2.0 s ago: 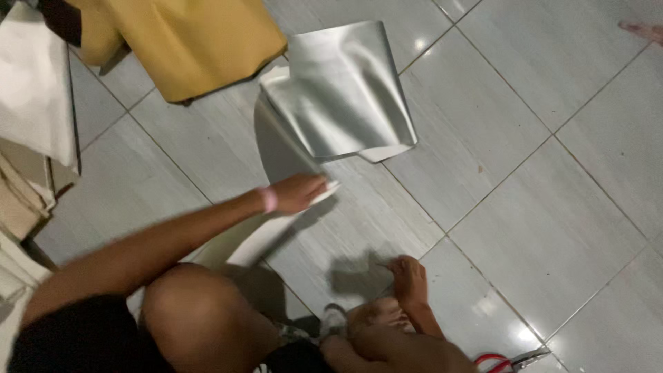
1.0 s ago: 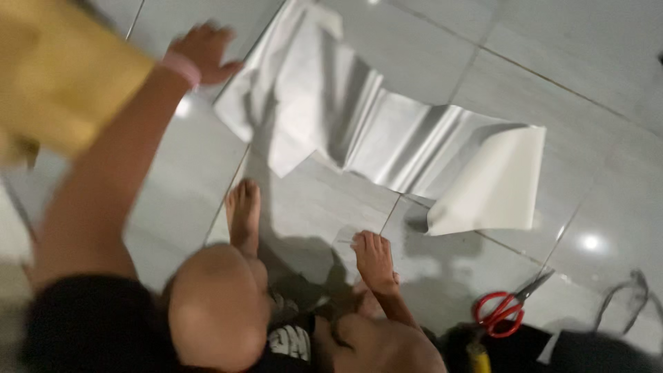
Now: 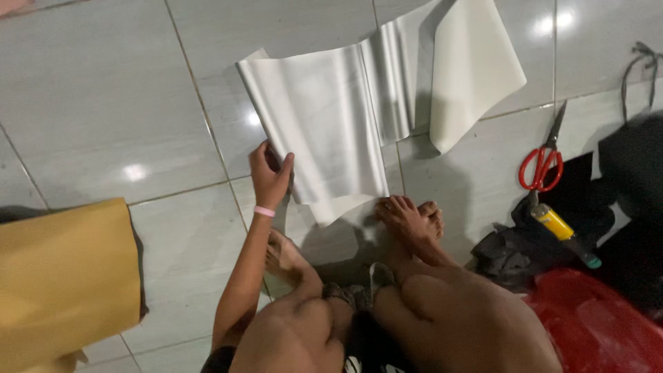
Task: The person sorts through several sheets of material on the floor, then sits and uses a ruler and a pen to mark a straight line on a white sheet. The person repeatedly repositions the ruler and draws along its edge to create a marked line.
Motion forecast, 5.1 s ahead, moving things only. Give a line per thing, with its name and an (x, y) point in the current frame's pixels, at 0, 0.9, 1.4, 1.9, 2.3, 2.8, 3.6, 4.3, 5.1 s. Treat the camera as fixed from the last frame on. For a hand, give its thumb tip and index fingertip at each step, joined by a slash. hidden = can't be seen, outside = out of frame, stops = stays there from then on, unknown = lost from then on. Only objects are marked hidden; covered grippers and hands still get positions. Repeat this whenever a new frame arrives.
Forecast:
long silver-white sheet: (347, 114) (246, 132) (178, 166) (183, 167) (253, 123) (349, 46) (379, 22) stops
thin metal marking pen: hidden (371, 215) (370, 211) hidden hidden hidden (414, 102) hidden hidden
left hand: (293, 153)/(270, 138) (151, 199)/(150, 194) (20, 303)/outside (168, 221)/(137, 260) (166, 230)/(152, 244) (261, 182)/(240, 176) (239, 193)/(213, 177) (246, 35)/(240, 21) outside
right hand: (387, 217)/(379, 208) (384, 216)/(378, 207) (385, 215)/(377, 202) (357, 161)/(362, 138) (490, 51)/(492, 39) (391, 103)/(397, 77) (417, 104)/(414, 87) (417, 105)/(418, 89) (410, 179)/(411, 165)

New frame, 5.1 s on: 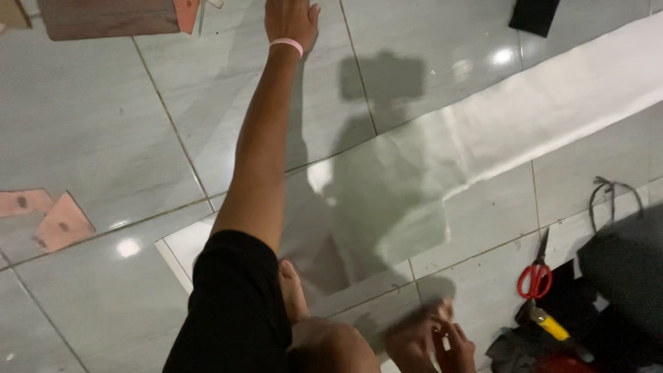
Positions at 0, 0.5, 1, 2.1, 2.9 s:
pink strap-shaped ruler template: hidden hidden (462, 153) (461, 176) (465, 159)
thin metal marking pen: hidden hidden (401, 263) (486, 188) (473, 207)
left hand: (319, 3)/(307, 6) (305, 35)/(303, 38) (445, 176)/(443, 163) (454, 209)/(452, 176) (464, 188)/(463, 152)
right hand: (436, 327)/(437, 313) (430, 292)/(429, 277) (405, 270)/(402, 261) (481, 197)/(483, 191) (467, 208)/(473, 196)

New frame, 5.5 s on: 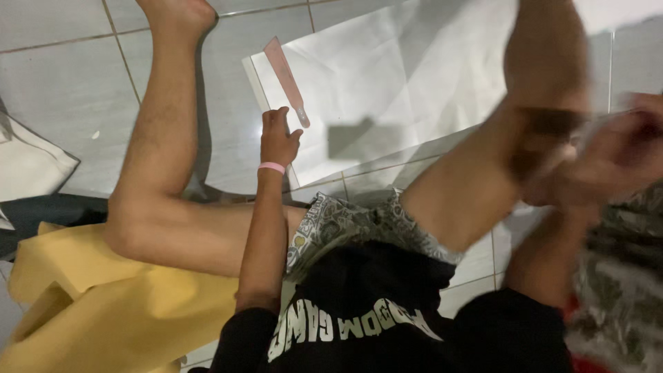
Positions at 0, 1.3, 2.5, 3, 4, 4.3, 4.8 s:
pink strap-shaped ruler template: (287, 82) (285, 92) (280, 94) (281, 93) stops
left hand: (301, 133)/(286, 108) (283, 135)/(262, 85) (289, 137)/(270, 88) (290, 137)/(271, 87) (303, 127)/(316, 108) (322, 107)/(324, 106) (295, 134)/(306, 105)
right hand: (638, 89)/(641, 92) (304, 136)/(300, 107) (301, 143)/(297, 113) (302, 142)/(298, 112) (294, 124)/(289, 118) (294, 133)/(291, 133) (291, 105)/(289, 99)

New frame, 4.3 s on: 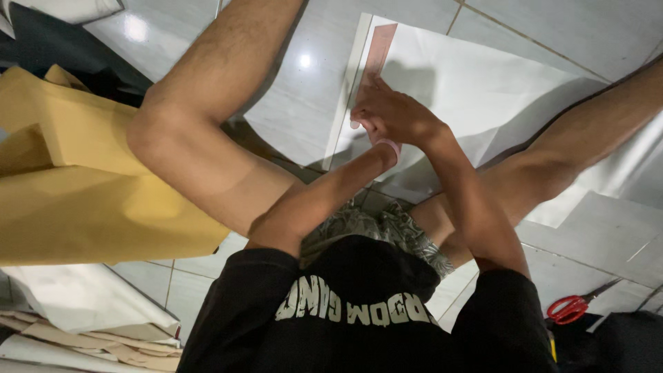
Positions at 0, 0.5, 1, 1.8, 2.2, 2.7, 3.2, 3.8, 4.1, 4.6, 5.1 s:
pink strap-shaped ruler template: (371, 73) (371, 72) (371, 69) (374, 72) (371, 75) (372, 76) (371, 75) (425, 55) (402, 87) (393, 83) (393, 80)
thin metal marking pen: hidden hidden (393, 25) (359, 126) (367, 119) (367, 113) (368, 108) (460, 114) hidden hidden hidden
left hand: (394, 107)/(394, 103) (353, 117)/(380, 94) (388, 87)/(382, 61) (352, 116)/(373, 64) (351, 114)/(371, 66) (359, 94)/(370, 70) (359, 88)/(367, 69) (404, 93)/(408, 91) (387, 129)/(392, 118) (370, 116)/(386, 75) (372, 116)/(388, 75)
right hand: (360, 126)/(357, 123) (375, 96)/(376, 89) (411, 23)/(403, 23) (370, 143)/(363, 139) (378, 132)/(375, 128) (381, 120)/(376, 117) (385, 118)/(376, 113) (483, 118)/(470, 114) (384, 146)/(409, 110) (371, 141)/(396, 99) (377, 140)/(395, 103)

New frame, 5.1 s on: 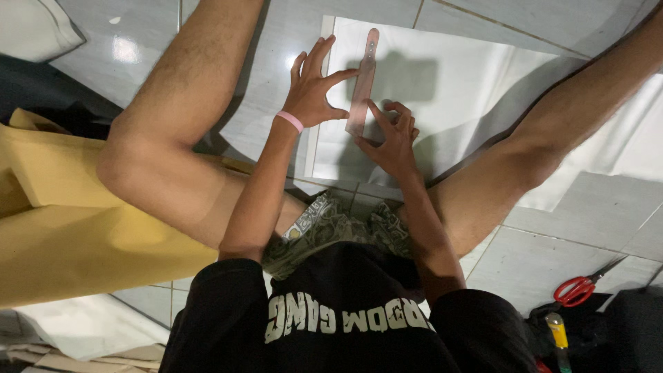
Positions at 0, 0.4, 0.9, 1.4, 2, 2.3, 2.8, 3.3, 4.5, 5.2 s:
pink strap-shaped ruler template: (364, 82) (364, 80) (365, 77) (366, 74) (365, 77) (367, 67) (368, 79) stops
thin metal marking pen: hidden hidden hidden hidden hidden (372, 27) (379, 47) (355, 128) (376, 58) (381, 38)
right hand: (356, 142)/(368, 105) (357, 141)/(369, 104) (357, 140)/(370, 104) (358, 129)/(357, 98) (380, 76)/(370, 65) (386, 24)/(383, 26) (401, 61)/(386, 49) (368, 145)/(358, 140) (396, 63)/(389, 56) (396, 32)/(389, 39)

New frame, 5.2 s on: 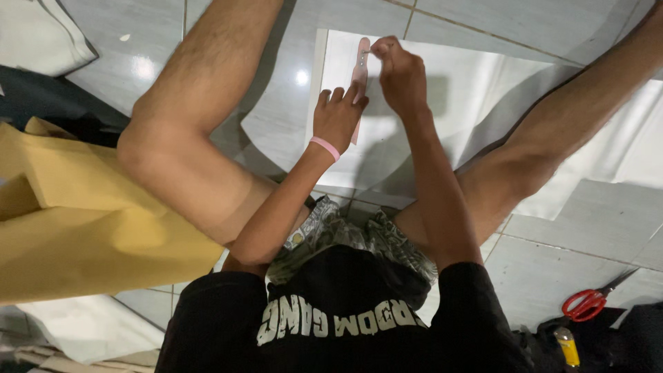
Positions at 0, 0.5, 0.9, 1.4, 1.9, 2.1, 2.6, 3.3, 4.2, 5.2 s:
pink strap-shaped ruler template: (358, 87) (342, 80) (391, 103) (379, 94) stops
thin metal marking pen: (371, 50) (441, 90) (429, 127) hidden hidden hidden hidden hidden (384, 46) (369, 145)
left hand: (352, 111)/(363, 100) (340, 104)/(338, 87) (369, 107)/(386, 104) (367, 140)/(371, 86) (365, 142)/(371, 83) (365, 142)/(371, 88) (368, 144)/(373, 88) (377, 129)/(392, 120) (385, 118)/(390, 97) (365, 138)/(375, 87)
right hand: (385, 44)/(378, 51) (470, 104)/(458, 97) (418, 128)/(426, 109) (369, 149)/(387, 103) (370, 149)/(386, 104) (371, 149)/(385, 105) (371, 149)/(386, 104) (368, 141)/(368, 135) (399, 39)/(395, 43) (383, 159)/(376, 151)

